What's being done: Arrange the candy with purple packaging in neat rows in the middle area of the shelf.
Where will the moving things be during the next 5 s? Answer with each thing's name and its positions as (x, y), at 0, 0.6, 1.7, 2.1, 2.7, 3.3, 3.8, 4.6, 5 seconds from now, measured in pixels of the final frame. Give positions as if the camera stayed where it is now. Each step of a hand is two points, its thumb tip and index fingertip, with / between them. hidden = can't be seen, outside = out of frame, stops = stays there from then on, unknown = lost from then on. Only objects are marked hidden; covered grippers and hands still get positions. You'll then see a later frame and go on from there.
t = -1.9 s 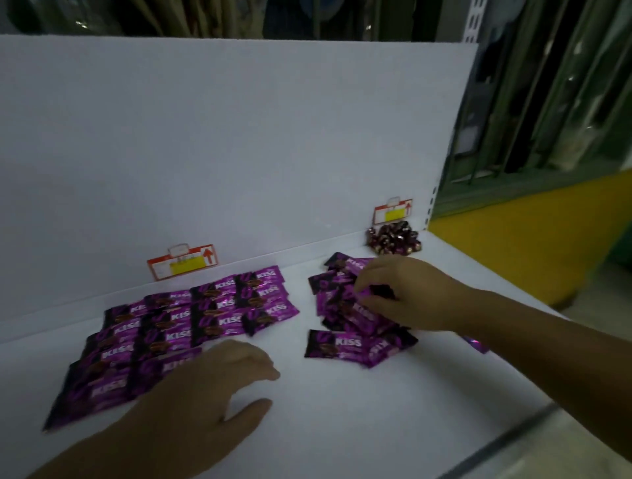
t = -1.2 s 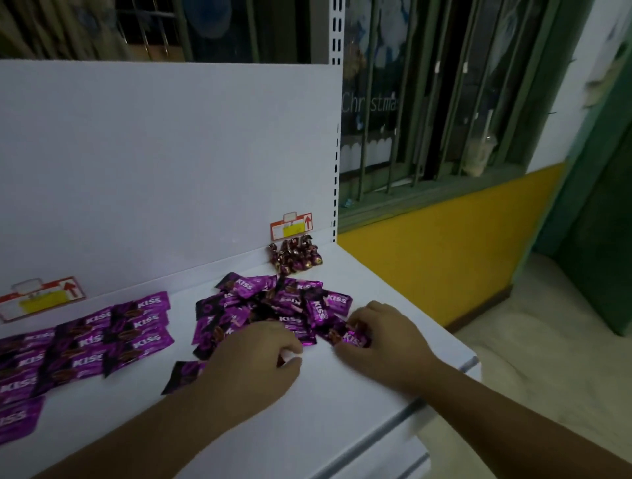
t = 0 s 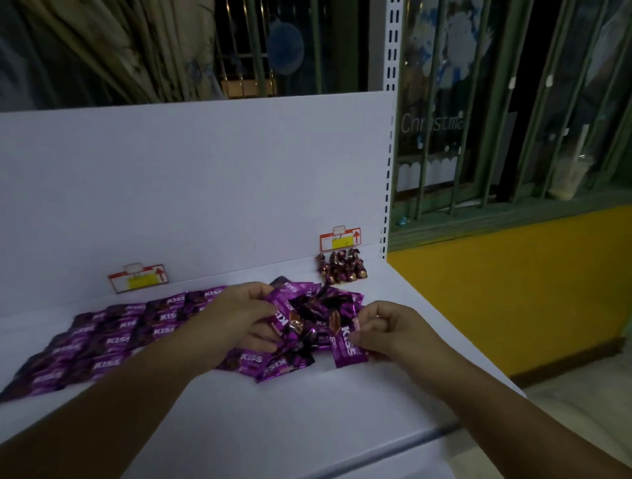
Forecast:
purple KISS candy packet: (346, 340) (207, 359) (134, 364) (140, 361) (148, 356) stops
purple KISS candy packet: (283, 313) (127, 372) (68, 347) (92, 354) (146, 378) (194, 349) stops
left hand: (278, 308)/(287, 304) (121, 362)/(135, 340) (66, 334)/(69, 321) (100, 357)/(95, 351) (131, 401)/(134, 380) (131, 367)/(132, 357) (125, 391)/(167, 359) (134, 392)/(162, 372) (144, 396)/(175, 377)
right hand: (348, 339)/(357, 332) (224, 354)/(212, 357) (128, 374)/(137, 373) (80, 358)/(90, 342) (138, 382)/(144, 361) (192, 362)/(196, 347) (181, 354)/(192, 344) (187, 346)/(190, 334) (253, 313)/(255, 295)

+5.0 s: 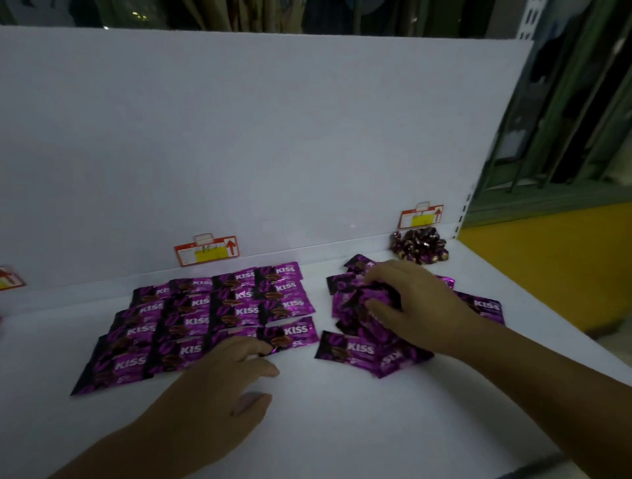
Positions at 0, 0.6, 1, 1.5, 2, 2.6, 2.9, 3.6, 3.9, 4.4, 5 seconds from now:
purple KISS candy packet: (482, 307) (476, 306) (493, 302) (503, 299) (441, 310) (286, 346) (195, 389) (66, 415) (59, 420) (94, 412) (120, 403)
purple KISS candy packet: hidden (456, 300) (453, 303) (459, 282) (367, 335) (214, 381) (83, 386) (62, 347) (83, 371) (163, 369) (175, 388)
left hand: (272, 395)/(287, 369) (433, 343)/(435, 324) (449, 291)/(452, 274) (452, 291)/(457, 272) (368, 324)/(364, 306) (207, 366)/(208, 347) (79, 376)/(80, 364) (43, 342)/(42, 336) (72, 355)/(71, 351) (94, 415)/(127, 400) (118, 394)/(139, 368)
right hand: (364, 300)/(360, 279) (477, 306)/(480, 283) (491, 306)/(496, 301) (512, 304)/(508, 299) (442, 319)/(456, 300) (282, 374)/(276, 341) (209, 409)/(196, 375) (91, 421)/(106, 397) (71, 390)/(88, 351) (154, 385)/(168, 363) (169, 399)/(169, 382)

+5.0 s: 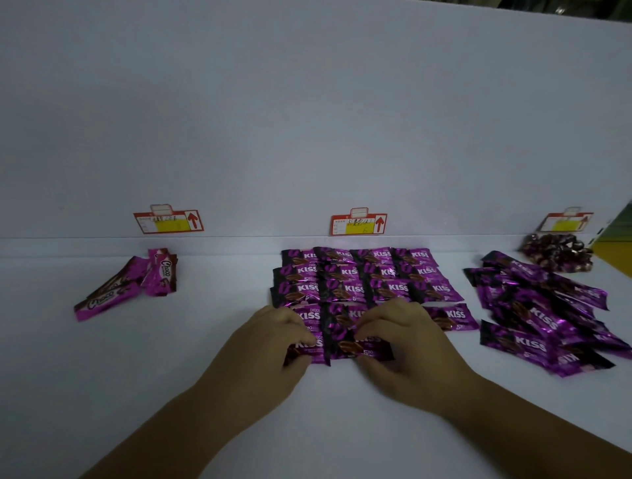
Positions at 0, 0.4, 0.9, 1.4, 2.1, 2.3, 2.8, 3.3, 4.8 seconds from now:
purple KISS candy packet: (308, 350) (307, 348) (317, 343) (288, 347) stops
purple KISS candy packet: (516, 342) (516, 342) (516, 342) (516, 342) (555, 356) (546, 354) (539, 352) (415, 279) (369, 289)
purple KISS candy packet: hidden hidden hidden (541, 312) (579, 321) (569, 322) (562, 323) (552, 331) (410, 344)
left hand: (320, 341)/(329, 322) (318, 338)/(328, 322) (371, 340)/(369, 301) (587, 394)/(580, 337) outside/(573, 318) (620, 377)/(571, 320) (584, 362)/(565, 321) (456, 289)/(444, 259) (394, 299)/(392, 263)
right hand: (357, 355)/(352, 340) (355, 358)/(351, 340) (398, 346)/(390, 320) (577, 348)/(544, 317) (586, 339)/(588, 323) (595, 338)/(576, 311) (576, 338)/(563, 300) (556, 323)/(551, 319) (426, 343)/(415, 318)

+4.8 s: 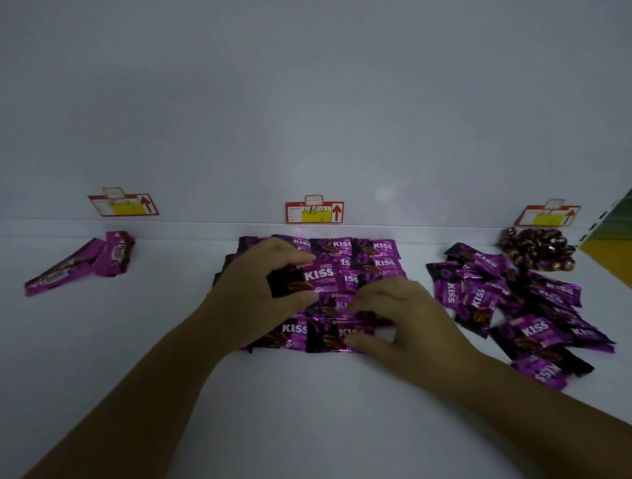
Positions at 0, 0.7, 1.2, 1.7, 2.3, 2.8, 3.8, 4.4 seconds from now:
purple KISS candy packet: (304, 278) (345, 334) (345, 334) (340, 334) (345, 331) (339, 335) stops
purple KISS candy packet: (341, 337) (413, 341) (408, 338) (398, 337) stops
purple KISS candy packet: (551, 368) (551, 368) (551, 368) (551, 368) (551, 368) (551, 368) (592, 399) (523, 402)
left hand: (318, 290)/(321, 252) (371, 346)/(362, 292) (372, 347)/(367, 312) (368, 343)/(368, 304) (373, 345)/(371, 304) (561, 439)/(545, 390) (625, 415)/(572, 374) (538, 429)/(495, 358)
right hand: (346, 336)/(346, 311) (424, 357)/(412, 338) (419, 351)/(410, 337) (401, 342)/(390, 319) (414, 331)/(403, 309) (578, 339)/(566, 314) (571, 364)/(547, 338) (532, 351)/(513, 337)

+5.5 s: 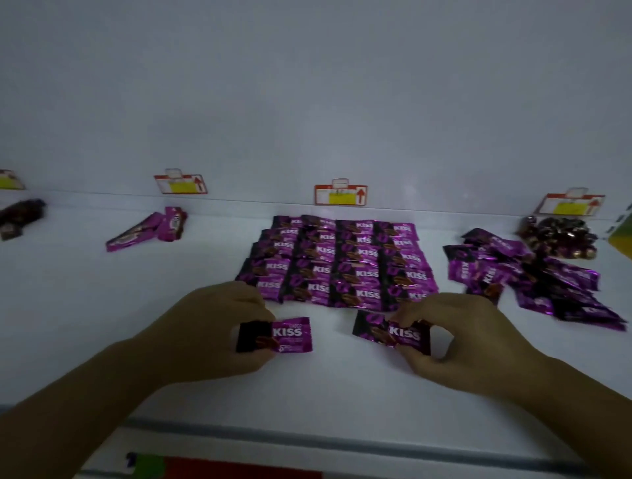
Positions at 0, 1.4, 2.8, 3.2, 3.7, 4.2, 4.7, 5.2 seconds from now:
purple KISS candy packet: (275, 336) (251, 316) (233, 311) stops
purple KISS candy packet: (392, 331) (303, 316) hidden hidden (308, 317) stops
purple KISS candy packet: hidden hidden (599, 315) (613, 323) (621, 334) outside (592, 360) (487, 356)
purple KISS candy packet: hidden hidden (580, 298) (580, 298) (598, 293) (623, 316) (624, 327) (542, 327)
left hand: (281, 351)/(280, 320) (245, 325)/(254, 304) (592, 320)/(581, 300) (597, 331)/(581, 337) (621, 320)/(598, 320) outside/(597, 338) (626, 377)/(555, 348) (512, 375)/(480, 337)
right hand: (398, 349)/(391, 326) (308, 324)/(306, 316) (598, 303)/(590, 290) (600, 317)/(617, 314) (624, 296)/(624, 302) (630, 326)/(623, 320) (615, 340)/(626, 318) (545, 346)/(536, 316)

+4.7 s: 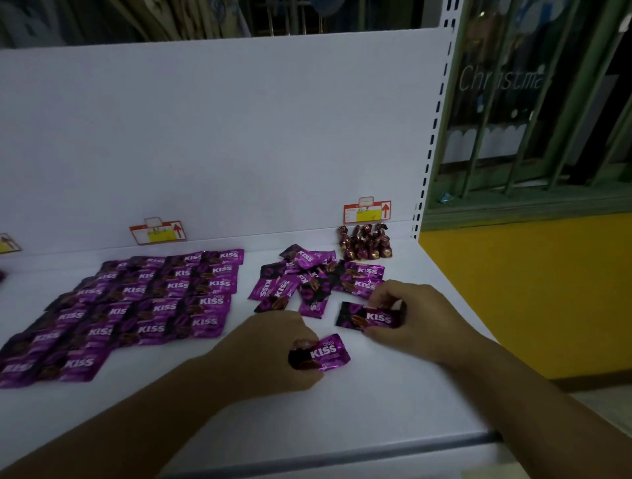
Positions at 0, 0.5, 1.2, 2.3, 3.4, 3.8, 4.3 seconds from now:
purple KISS candy packet: (320, 355) (211, 372) (125, 354) (115, 355) hidden hidden hidden
purple KISS candy packet: (369, 317) (277, 332) (185, 334) (172, 351) hidden hidden hidden
purple KISS candy packet: (357, 286) (357, 286) (357, 286) (357, 286) (380, 283) (410, 258) (417, 255)
purple KISS candy packet: (361, 271) (361, 271) (361, 271) (361, 271) (361, 271) (372, 275) (383, 274)
left hand: (327, 366)/(314, 348) (222, 387)/(227, 352) (124, 369)/(141, 351) (127, 349)/(150, 329) (337, 264)/(349, 266) (370, 282)/(378, 272) (393, 282)/(387, 273)
right hand: (364, 330)/(370, 309) (275, 350)/(275, 323) (179, 347)/(192, 330) (180, 344)/(187, 331) (371, 295)/(387, 289) (403, 270)/(414, 247) (410, 268)/(417, 243)

